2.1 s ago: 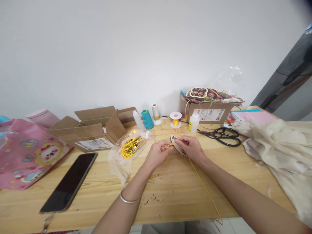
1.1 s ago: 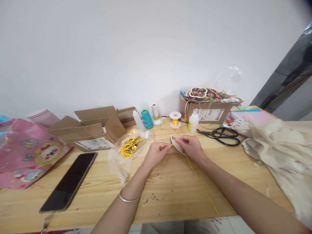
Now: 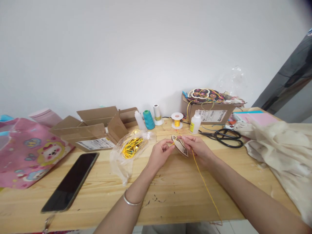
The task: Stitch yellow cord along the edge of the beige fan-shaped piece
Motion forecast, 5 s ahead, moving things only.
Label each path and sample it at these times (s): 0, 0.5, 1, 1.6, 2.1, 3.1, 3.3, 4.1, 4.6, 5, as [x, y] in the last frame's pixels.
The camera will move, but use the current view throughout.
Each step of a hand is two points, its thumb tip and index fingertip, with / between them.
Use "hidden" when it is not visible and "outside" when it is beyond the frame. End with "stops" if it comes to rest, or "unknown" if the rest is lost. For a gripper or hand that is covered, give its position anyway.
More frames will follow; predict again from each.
beige fan-shaped patterned piece: [180, 146] [180, 147] [180, 144] [181, 140] [178, 141] [177, 142] stops
long yellow cord: [203, 179] [202, 180] [203, 179] [201, 182] [193, 178] [189, 180] stops
left hand: [174, 146]/[174, 144] [173, 145]/[173, 145] [177, 148]/[180, 148] [176, 146]/[176, 153] [176, 146]/[176, 150] [175, 146]/[172, 144] stops
right hand: [182, 137]/[177, 139] [182, 136]/[183, 146] [181, 138]/[174, 140] [178, 150]/[171, 144] [181, 148]/[176, 149] [178, 149]/[176, 151] [178, 149]/[176, 149] [179, 147]/[177, 148] [179, 149]/[177, 150] [177, 148]/[176, 147]

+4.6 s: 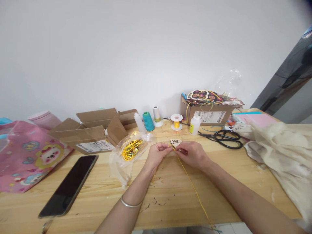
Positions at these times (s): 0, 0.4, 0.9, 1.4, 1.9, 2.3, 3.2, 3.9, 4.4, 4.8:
beige fan-shaped patterned piece: [176, 143] [176, 143] [180, 148] [180, 148] [175, 145] [179, 149] [180, 147] [178, 147] [174, 143] [173, 144]
long yellow cord: [192, 183] [190, 183] [171, 149] [199, 156] [214, 155] stops
right hand: [179, 150]/[177, 152] [176, 149]/[176, 148] [193, 136]/[193, 137] [213, 129]/[211, 126] [176, 148]/[174, 151] [180, 141]/[176, 142] [184, 137]/[182, 140] [184, 136]/[182, 138] [176, 147]/[174, 147] [175, 149]/[173, 150]

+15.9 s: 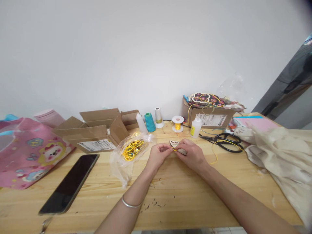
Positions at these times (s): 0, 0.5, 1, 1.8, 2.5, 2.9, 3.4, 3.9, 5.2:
long yellow cord: [216, 159] [213, 156] [212, 156] [225, 205] [222, 210] [220, 206] [216, 199] [213, 192] [207, 188]
right hand: [177, 150]/[175, 150] [176, 149]/[174, 149] [177, 150]/[177, 153] [179, 149]/[180, 147] [176, 150]/[177, 151] [175, 151]/[176, 153] [177, 147]/[175, 151] [180, 143]/[177, 145] [184, 139]/[181, 141]

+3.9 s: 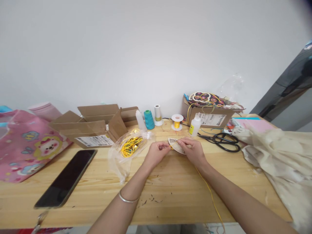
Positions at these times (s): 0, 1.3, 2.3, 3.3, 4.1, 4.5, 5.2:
beige fan-shaped patterned piece: [176, 146] [177, 146] [175, 144] [181, 149] [171, 142] stops
long yellow cord: [210, 189] [204, 186] [202, 186] [203, 187] [206, 195] stops
right hand: [179, 141]/[175, 143] [183, 137]/[180, 139] [179, 142]/[176, 144] [183, 138]/[182, 141] [175, 146]/[174, 147] stops

